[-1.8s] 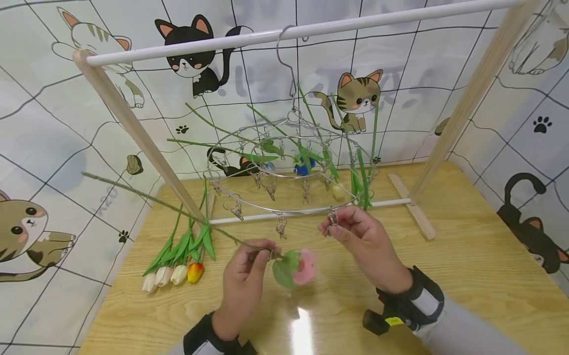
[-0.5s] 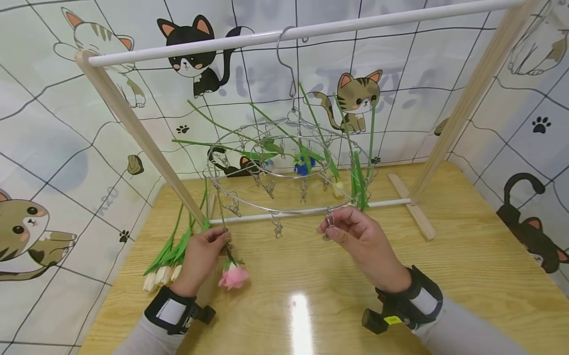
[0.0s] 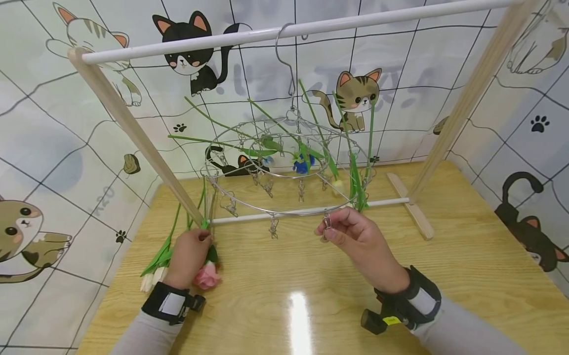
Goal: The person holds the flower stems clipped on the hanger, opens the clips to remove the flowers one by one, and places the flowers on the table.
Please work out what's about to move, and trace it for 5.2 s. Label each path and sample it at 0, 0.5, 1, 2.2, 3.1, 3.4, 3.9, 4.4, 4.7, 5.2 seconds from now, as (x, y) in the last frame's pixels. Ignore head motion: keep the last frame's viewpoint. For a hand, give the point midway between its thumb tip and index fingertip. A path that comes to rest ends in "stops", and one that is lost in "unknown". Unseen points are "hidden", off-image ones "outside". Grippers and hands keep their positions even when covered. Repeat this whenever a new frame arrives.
white tulip: (353, 179) (353, 179) (353, 179) (353, 179) (353, 179) (353, 179) (353, 179) (353, 179) (353, 179) (313, 229)
left hand: (214, 237) (218, 239) (219, 238) (299, 220) (287, 210) (283, 210) (281, 217) (326, 263) (339, 249) (335, 243)
right hand: (329, 228) (329, 228) (328, 229) (327, 230) (364, 222) (374, 186) (366, 189) (362, 195) (360, 198) (357, 200)

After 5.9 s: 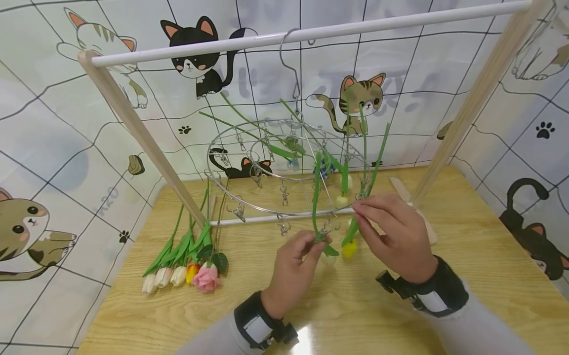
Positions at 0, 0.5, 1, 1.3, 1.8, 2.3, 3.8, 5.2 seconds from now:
white tulip: (317, 230) (316, 229) (315, 229) (316, 228) (320, 226) (321, 226) (211, 235) (227, 236)
left hand: (331, 243) (332, 244) (333, 247) (334, 247) (334, 248) (334, 252) (251, 242) (229, 229)
right hand: (357, 214) (331, 229) (331, 233) (334, 235) (338, 236) (343, 232) (336, 227) (331, 231)

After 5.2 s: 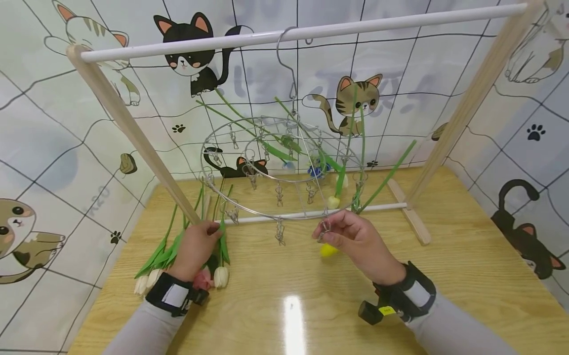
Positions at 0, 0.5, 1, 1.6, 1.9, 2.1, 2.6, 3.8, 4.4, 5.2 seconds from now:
round metal clip hanger: (282, 168) (282, 168) (283, 167) (282, 169) (284, 167) (282, 168) (280, 167) (294, 164) (288, 166) (281, 165)
left hand: (224, 229) (227, 231) (196, 198) (303, 222) (308, 217) (305, 217) (283, 214) (249, 200) (261, 239) (318, 243)
right hand: (327, 232) (326, 234) (326, 235) (327, 234) (326, 233) (327, 232) (356, 230) (366, 195) (363, 200) (356, 200)

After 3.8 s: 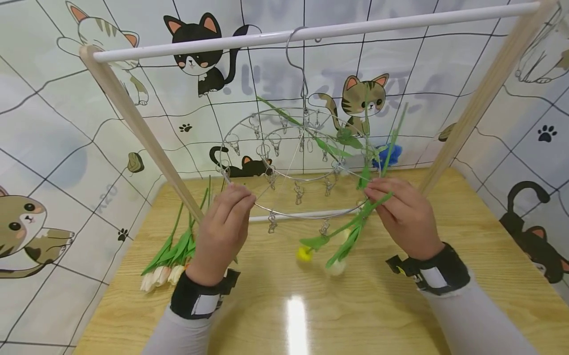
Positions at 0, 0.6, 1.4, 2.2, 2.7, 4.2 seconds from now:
round metal clip hanger: (300, 164) (294, 166) (287, 165) stops
yellow tulip: (349, 225) (349, 225) (349, 225) (341, 226) (340, 224) (332, 228)
left hand: (255, 199) (268, 238) (323, 243) (321, 237) (318, 237) (321, 244)
right hand: (372, 195) (369, 200) (363, 200) (318, 243) (316, 246) (314, 258)

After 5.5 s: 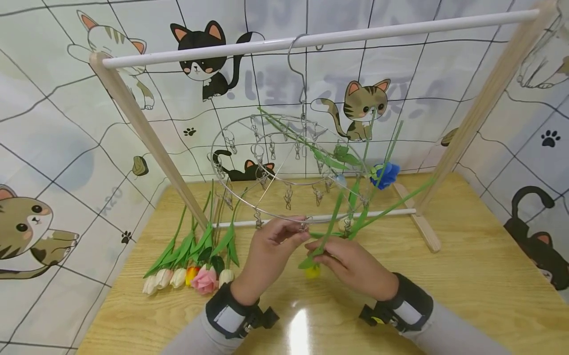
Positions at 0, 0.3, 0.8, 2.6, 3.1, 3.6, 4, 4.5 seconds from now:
yellow tulip: (327, 236) (330, 232) (425, 207) hidden (459, 226) stops
white tulip: (365, 223) (365, 223) (365, 223) (365, 223) (365, 223) (365, 223) (365, 223) (341, 220)
right hand: (315, 256) (328, 261) (413, 230) unknown

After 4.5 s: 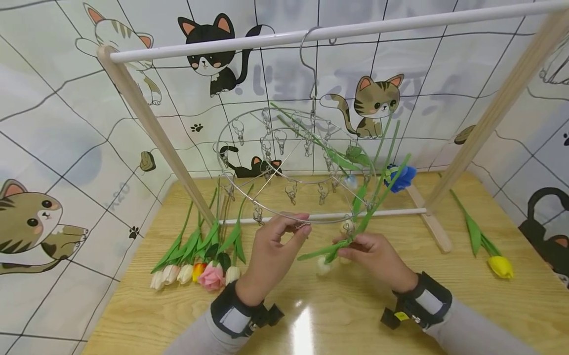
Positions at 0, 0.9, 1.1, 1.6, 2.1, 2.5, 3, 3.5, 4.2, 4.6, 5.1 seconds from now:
white tulip: (359, 229) (367, 231) (364, 232) (354, 229) (345, 232) (344, 231) (341, 234) (339, 236) (348, 246) (365, 243) (436, 220)
left hand: (312, 227) (342, 271) (343, 256) (337, 245) (330, 244) (330, 246) (327, 250) (320, 246) (324, 241) stops
right hand: (341, 248) (340, 260) (338, 263) (326, 266) (320, 265) (320, 265) (319, 265) (319, 268) (330, 268) (347, 265) (412, 244)

